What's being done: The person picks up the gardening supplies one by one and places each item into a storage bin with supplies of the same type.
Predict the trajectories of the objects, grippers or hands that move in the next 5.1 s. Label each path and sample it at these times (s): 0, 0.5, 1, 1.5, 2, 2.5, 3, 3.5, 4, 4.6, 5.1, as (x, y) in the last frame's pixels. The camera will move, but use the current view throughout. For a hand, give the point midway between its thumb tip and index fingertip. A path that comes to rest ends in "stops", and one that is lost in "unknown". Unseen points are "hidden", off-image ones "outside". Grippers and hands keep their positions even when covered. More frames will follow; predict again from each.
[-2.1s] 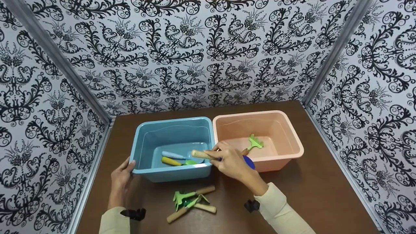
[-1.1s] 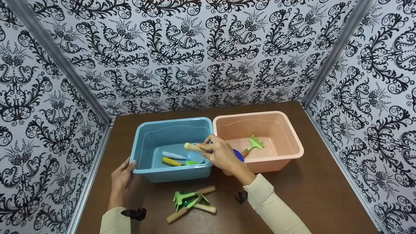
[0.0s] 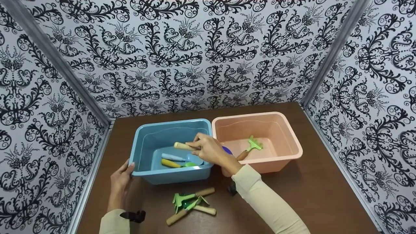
dark blue trowel with wooden handle: (202, 149) (196, 148) (189, 149) (183, 144) (183, 148) (182, 154) (182, 159) (180, 164) hidden hidden hidden
right hand: (189, 150) (183, 150) (177, 149) (170, 145) (171, 148) (170, 154) (173, 159) (174, 157) (177, 158) (183, 157) (191, 155)

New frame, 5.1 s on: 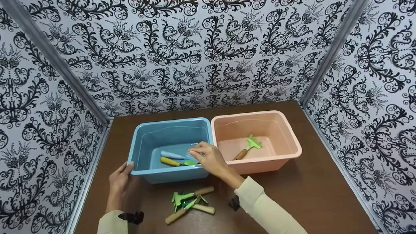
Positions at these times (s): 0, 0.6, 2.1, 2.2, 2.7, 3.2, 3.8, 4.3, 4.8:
left hand: (131, 164) (129, 169) (166, 205) (169, 207) (173, 209) (178, 211) (181, 213) (178, 217) (180, 222)
right hand: (190, 154) (212, 152) (263, 150) (266, 149) (283, 146) (290, 147) stops

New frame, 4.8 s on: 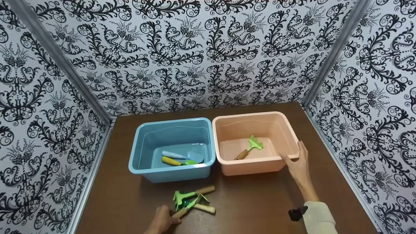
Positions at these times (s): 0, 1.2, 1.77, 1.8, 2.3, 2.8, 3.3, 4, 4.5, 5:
light green hand rake with wooden handle: (186, 209) (189, 212) (190, 208) (190, 208) (195, 199) (198, 193) (207, 187) (216, 178) (225, 175) (228, 164)
left hand: (180, 221) (184, 224) (185, 219) (186, 219) (191, 211) (194, 205) (201, 201) (211, 189) (219, 185) (220, 177)

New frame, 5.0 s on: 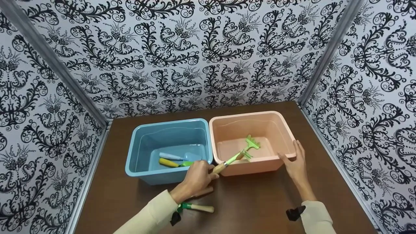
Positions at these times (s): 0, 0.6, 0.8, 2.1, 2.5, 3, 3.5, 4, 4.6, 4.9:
light green hand rake with wooden handle: (225, 164) (229, 157) (232, 153) (238, 144) (240, 142) (238, 141) (238, 143) (236, 152) (232, 155) (228, 154)
left hand: (217, 178) (223, 168) (223, 164) (231, 154) (232, 150) (232, 147) (234, 147) (234, 151) (235, 151) (234, 145)

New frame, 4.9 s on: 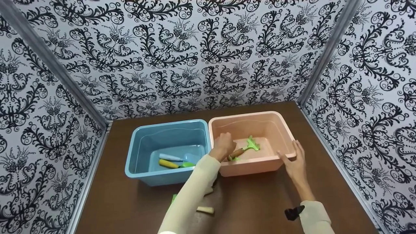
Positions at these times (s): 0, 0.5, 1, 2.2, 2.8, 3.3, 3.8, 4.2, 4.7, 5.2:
left hand: (234, 146) (233, 145) (234, 145) (227, 166) (225, 176) (225, 188) (217, 189) (210, 189) (203, 191) (202, 191)

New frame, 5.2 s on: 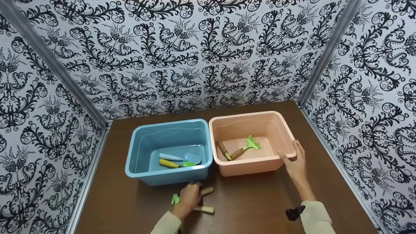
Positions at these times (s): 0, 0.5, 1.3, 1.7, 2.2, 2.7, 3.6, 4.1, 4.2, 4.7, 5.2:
light green hand rake with wooden handle: (193, 195) (194, 195) (195, 196) (193, 194) (192, 191) (198, 190) (213, 190) (219, 186) (219, 186) (218, 177) (217, 171)
left hand: (202, 191) (200, 194) (200, 199) (198, 197) (195, 194) (204, 192) (221, 191) (227, 185) (227, 184) (226, 177) (226, 172)

